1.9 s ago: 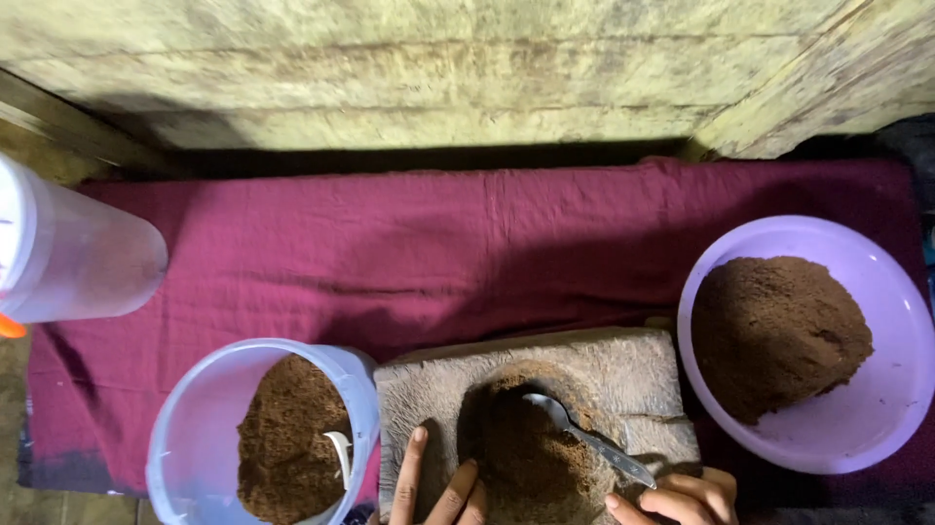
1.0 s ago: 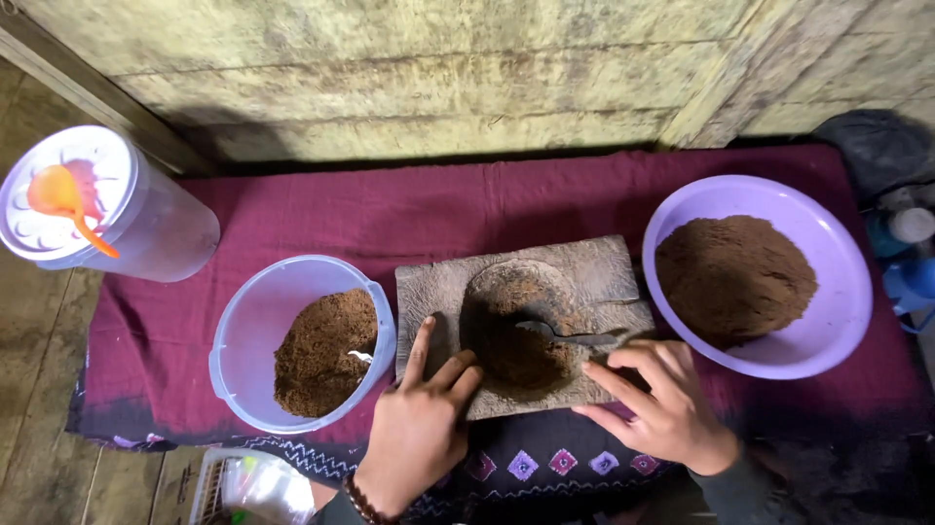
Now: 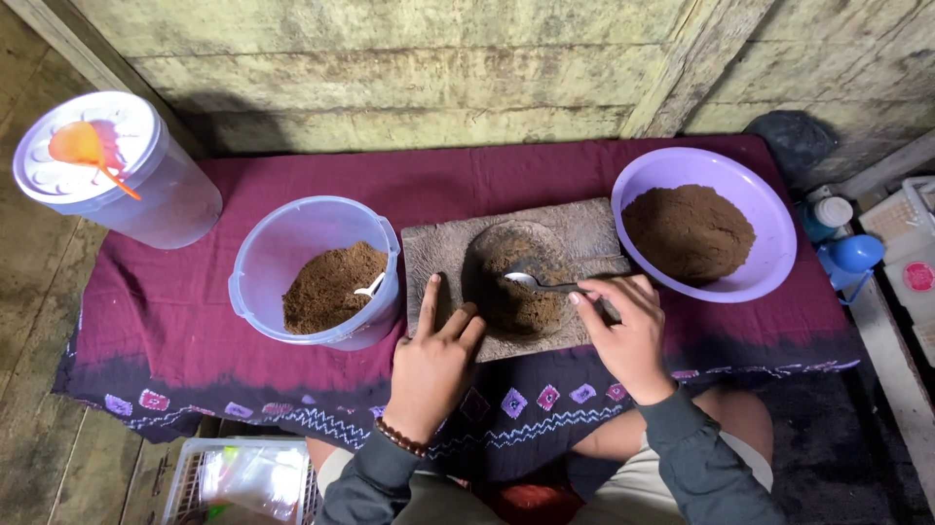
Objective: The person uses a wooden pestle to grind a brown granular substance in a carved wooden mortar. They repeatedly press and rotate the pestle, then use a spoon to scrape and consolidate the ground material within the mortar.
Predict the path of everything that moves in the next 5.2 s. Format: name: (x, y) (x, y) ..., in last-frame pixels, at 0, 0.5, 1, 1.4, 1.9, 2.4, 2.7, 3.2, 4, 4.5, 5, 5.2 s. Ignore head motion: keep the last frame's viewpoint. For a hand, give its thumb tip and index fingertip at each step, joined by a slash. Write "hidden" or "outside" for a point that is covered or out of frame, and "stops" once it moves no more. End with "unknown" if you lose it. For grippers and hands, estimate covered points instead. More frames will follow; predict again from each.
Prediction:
metal spoon: (552, 287) (550, 283) (541, 277) (548, 256) (550, 260) (538, 291) (567, 286) (575, 321) (602, 320) (561, 319) (610, 352) (604, 348)
right hand: (574, 294)/(580, 283) (563, 290)/(568, 283) (553, 295)/(544, 274) (562, 266)/(554, 257) (554, 271)/(548, 264) (547, 291)/(539, 287) (577, 279)/(573, 275) (596, 314)/(589, 314) (612, 332)/(614, 325) (571, 321)/(571, 322) (629, 363)/(626, 358) (613, 358)/(617, 353)

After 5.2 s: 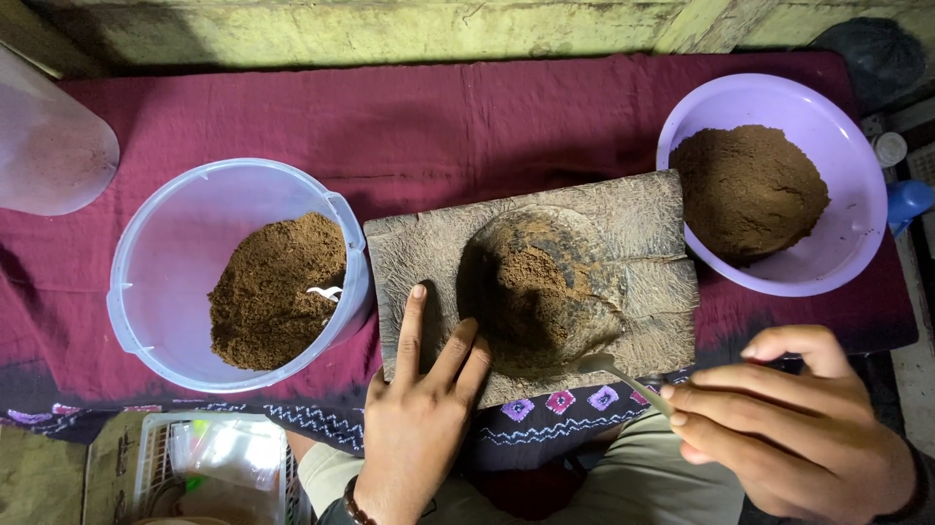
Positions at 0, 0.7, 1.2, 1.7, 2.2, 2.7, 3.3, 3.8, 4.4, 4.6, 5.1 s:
metal spoon: (649, 394) (574, 343) (547, 367) (556, 321) (575, 257) (578, 248) (544, 256) (523, 270) (519, 306) (523, 315) (533, 351)
right hand: (674, 436)/(681, 429) (595, 374)/(593, 366) (565, 415)/(569, 402) (576, 354)/(573, 341) (606, 292)/(585, 284) (613, 293)/(592, 286) (577, 292)/(564, 287) (560, 299)/(547, 299) (556, 331)/(538, 329) (558, 331)/(535, 332) (554, 377)/(548, 364)

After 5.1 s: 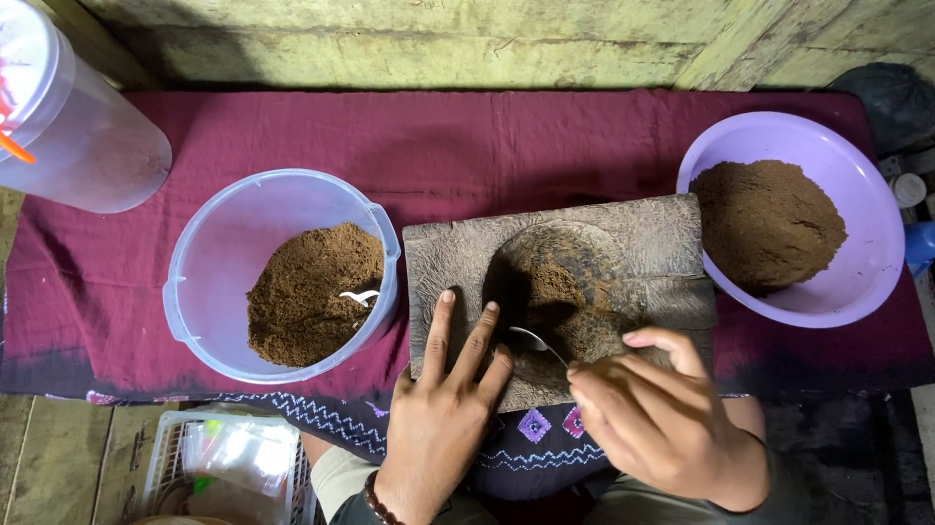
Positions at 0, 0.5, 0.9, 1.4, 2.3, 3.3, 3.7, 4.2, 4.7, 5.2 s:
metal spoon: (560, 360) (565, 337) (587, 315) (597, 278) (627, 300) (674, 301) (699, 264) (691, 249) (668, 277) (683, 280)
left hand: (465, 375)/(498, 350) (458, 368)/(481, 306) (448, 374)/(484, 304) (447, 372)/(482, 305) (451, 369)/(492, 316) (447, 367)/(492, 315) (453, 364)/(491, 314) (460, 358)/(489, 311) (452, 364)/(489, 309) (461, 358)/(489, 309)
right hand: (579, 386)/(574, 374) (581, 357)/(578, 347) (605, 343)/(600, 333) (618, 298)/(611, 290) (650, 352)/(638, 343) (690, 326)/(702, 297) (727, 264)/(875, 192) (691, 254)/(686, 226) (731, 295)/(716, 280) (674, 293)/(671, 287)

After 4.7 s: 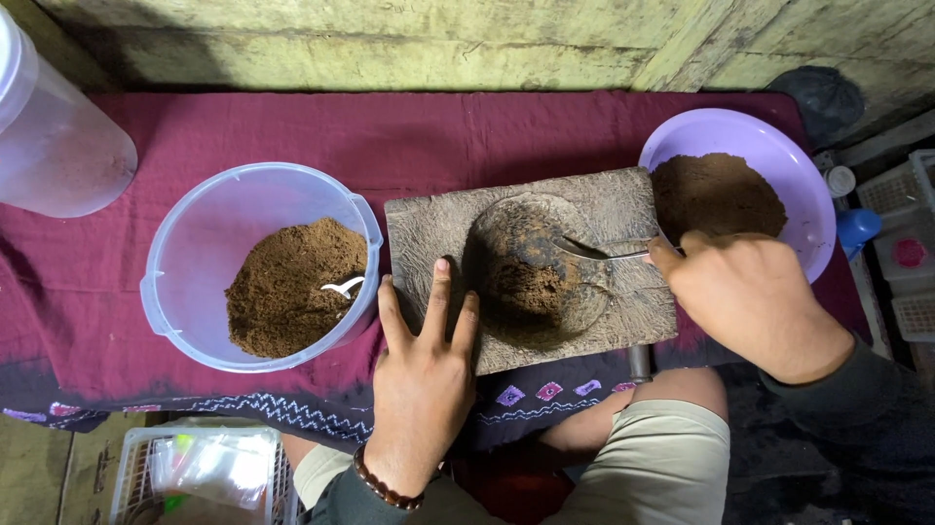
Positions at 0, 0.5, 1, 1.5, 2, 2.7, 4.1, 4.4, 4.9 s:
metal spoon: (631, 255) (643, 251) (645, 262) (632, 262) (642, 266) (622, 258) (624, 272) (615, 273) (635, 258)
right hand: (687, 268)/(673, 256) (636, 263)/(633, 258) (641, 259)/(626, 264) (631, 259)/(619, 268) (633, 255)/(615, 264) (620, 250)/(614, 258) (608, 271)/(627, 283) (599, 270)/(608, 280) (618, 263)/(627, 264)

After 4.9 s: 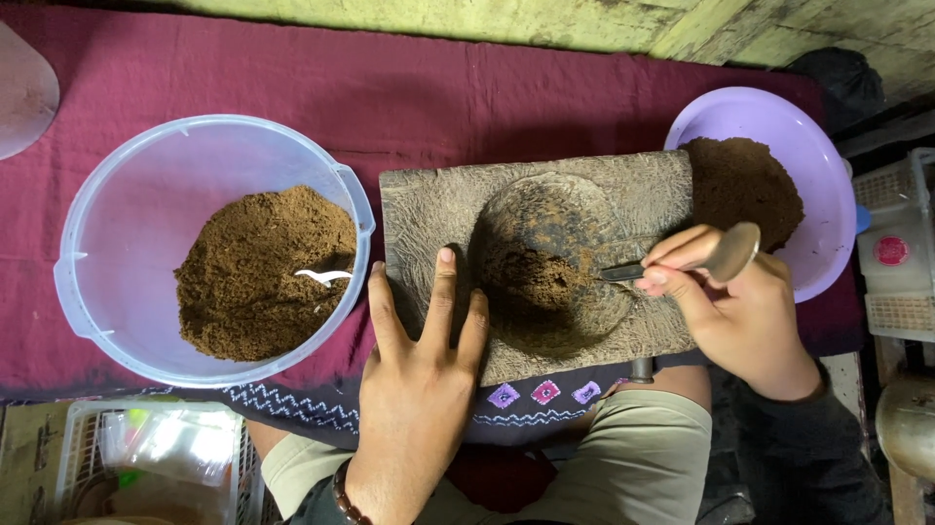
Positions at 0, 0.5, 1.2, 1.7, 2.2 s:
metal spoon: (672, 267) (645, 250) (640, 253) (629, 265) (628, 266)
right hand: (651, 271)/(662, 273) (630, 255)/(637, 265) (635, 245)/(637, 256) (618, 263)/(608, 257) (629, 269)/(605, 259)

